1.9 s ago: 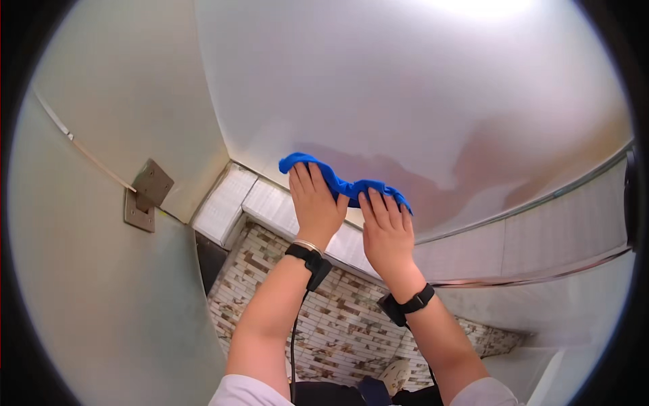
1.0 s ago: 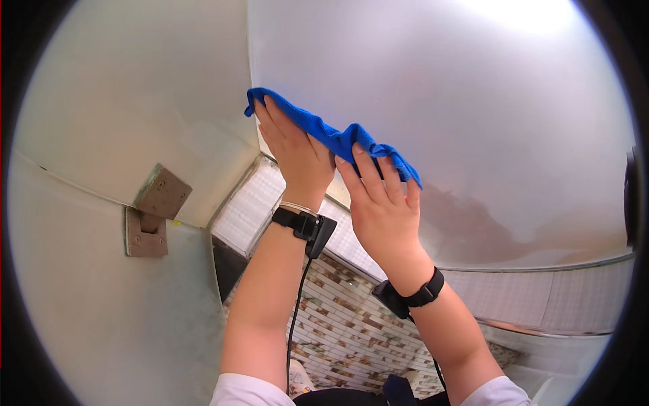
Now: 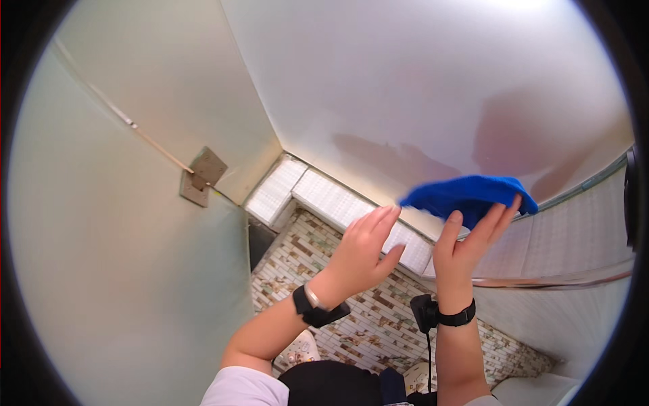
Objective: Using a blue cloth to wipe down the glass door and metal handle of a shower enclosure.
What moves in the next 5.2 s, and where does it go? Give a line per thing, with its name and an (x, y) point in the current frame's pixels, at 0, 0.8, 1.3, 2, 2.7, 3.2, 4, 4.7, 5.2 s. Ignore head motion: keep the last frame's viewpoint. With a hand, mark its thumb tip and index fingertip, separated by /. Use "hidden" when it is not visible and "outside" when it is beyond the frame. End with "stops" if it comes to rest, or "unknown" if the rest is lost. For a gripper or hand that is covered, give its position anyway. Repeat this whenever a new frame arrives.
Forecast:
blue cloth: (469, 196) (552, 257) (545, 251) (568, 204) hidden (453, 79) (446, 70) (512, 64) hidden
frosted glass shower door with metal handle: (117, 239) (45, 271) (54, 256) (70, 121) stops
left hand: (397, 246)/(393, 205) (206, 398)/(164, 382) (164, 380)/(131, 362) (319, 261)/(270, 173) outside (403, 109)/(384, 68) (423, 111)/(395, 75) (492, 78)/(477, 32) unknown
right hand: (458, 214)/(503, 192) (507, 306)/(577, 232) (518, 290)/(542, 220) (475, 219)/(546, 177) unknown

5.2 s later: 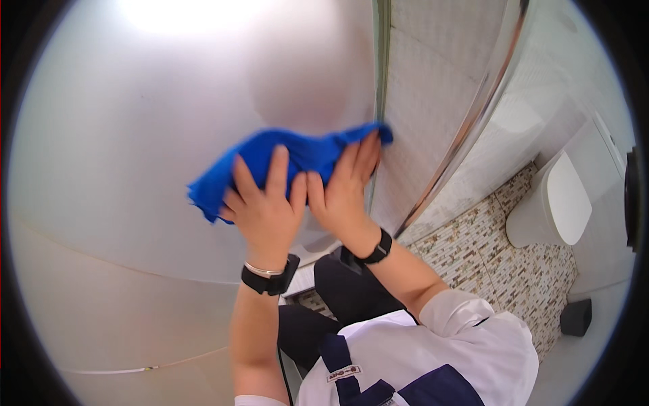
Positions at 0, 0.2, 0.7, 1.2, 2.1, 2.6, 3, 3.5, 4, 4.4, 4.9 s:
blue cloth: (297, 157) (304, 165) (334, 229) (301, 158) (291, 135) (183, 163) (225, 118) (240, 137) (239, 146) (245, 155) (278, 151)
left hand: (296, 176)/(277, 152) (301, 174)/(290, 149) (335, 242)/(343, 227) (304, 165)/(281, 142) (279, 154)/(259, 120) (201, 172)/(149, 162) (216, 137)/(159, 116) (242, 156)/(195, 133) (244, 156)/(205, 138) (244, 167)/(215, 148) (269, 170)/(231, 145)
right hand: (307, 175)/(353, 134) (310, 179)/(345, 142) (342, 243)/(356, 227) (312, 175)/(354, 140) (303, 141)/(349, 86) (192, 201)/(159, 160) (233, 128)/(269, 50) (230, 151)/(245, 88) (225, 165)/(240, 89) (231, 166)/(245, 100) (296, 147)/(354, 94)

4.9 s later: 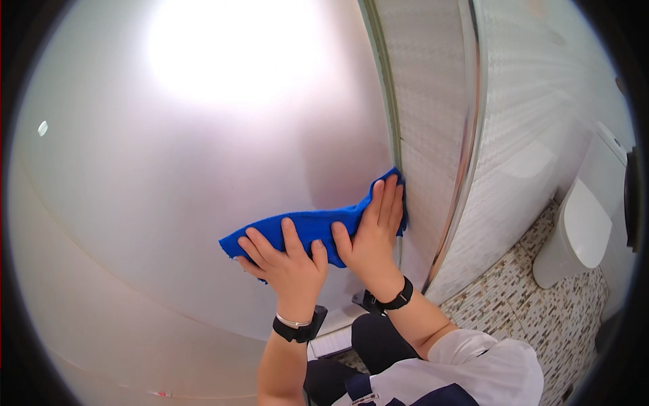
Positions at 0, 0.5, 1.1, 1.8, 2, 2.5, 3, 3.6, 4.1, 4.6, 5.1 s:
blue cloth: (320, 226) (324, 221) (313, 205) (278, 205) (282, 221) (274, 238) (211, 229) (226, 260) (167, 240) (254, 294) (247, 270)
left hand: (313, 241)/(283, 220) (314, 241)/(285, 219) (311, 218)/(298, 185) (280, 212)/(246, 180) (278, 228)/(253, 200) (286, 244)/(236, 235) (222, 229)/(169, 217) (238, 267)/(190, 255) (174, 239)/(133, 231) (256, 296)/(231, 299) (250, 271)/(203, 268)
right hand: (334, 223)/(378, 179) (335, 215)/(384, 169) (326, 223)/(346, 179) (304, 226)/(315, 182) (303, 235)/(308, 195) (294, 246)/(272, 224) (229, 236)/(215, 201) (250, 262)/(252, 226) (187, 253)/(165, 227) (265, 308)/(246, 300) (273, 275)/(255, 256)

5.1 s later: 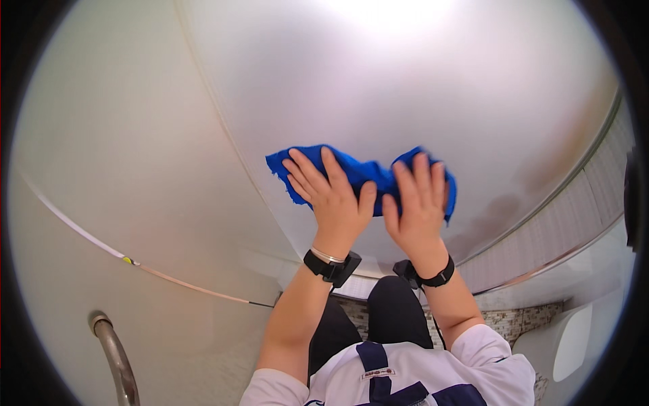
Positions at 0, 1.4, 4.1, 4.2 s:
blue cloth: (365, 179) (384, 258) (462, 84) (466, 82)
left hand: (361, 180)/(317, 150) (377, 267)/(376, 252) (457, 92)/(457, 43) (459, 91)/(457, 43)
right hand: (385, 199)/(388, 170) (401, 271)/(388, 259) (464, 116)/(490, 66) (465, 115)/(489, 66)

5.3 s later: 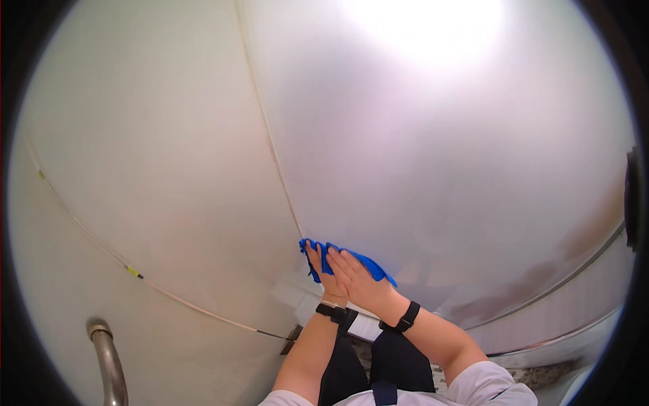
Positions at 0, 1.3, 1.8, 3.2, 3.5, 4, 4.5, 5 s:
blue cloth: (343, 260) (375, 244) (382, 250) (387, 250) (388, 252) (390, 245) (350, 237) (277, 244)
left hand: (347, 255)/(321, 244) (378, 244)/(342, 217) (387, 254)/(360, 222) (386, 251)/(372, 235) (388, 255)/(374, 239) (391, 247)/(373, 229) (336, 250)/(323, 229) (274, 283)/(260, 262)
right hand: (345, 276)/(335, 257) (396, 276)/(392, 254) (398, 274)/(400, 253) (407, 275)/(409, 255) (407, 275)/(408, 254) (406, 274)/(409, 255) (348, 246)/(339, 234) (274, 245)/(277, 218)

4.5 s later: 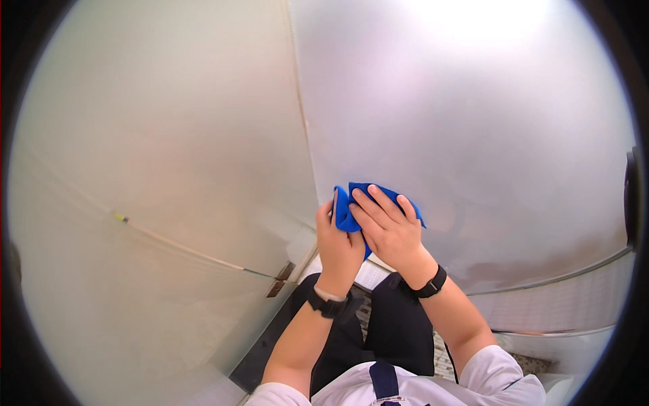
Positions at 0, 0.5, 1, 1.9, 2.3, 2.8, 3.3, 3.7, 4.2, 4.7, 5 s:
blue cloth: (370, 208) (283, 216) (206, 155) (262, 183) (263, 177) (271, 195) (293, 248) (293, 233) (298, 255) (282, 266) (291, 247)
left hand: (350, 221)/(338, 195) (277, 263)/(261, 240) (233, 218)/(180, 189) (271, 222)/(244, 191) (271, 220)/(236, 184) (271, 228)/(255, 199) (287, 277)/(293, 252) (281, 266)/(282, 238) (300, 275)/(302, 255) (286, 286)/(290, 267) (287, 279)/(289, 252)
right hand: (368, 220)/(357, 204) (279, 217)/(287, 183) (219, 178)/(203, 110) (276, 170)/(296, 120) (277, 165)/(296, 118) (279, 196)/(297, 154) (305, 245)/(321, 225) (285, 234)/(303, 211) (305, 252)/(318, 241) (279, 276)/(275, 266) (276, 259)/(287, 250)

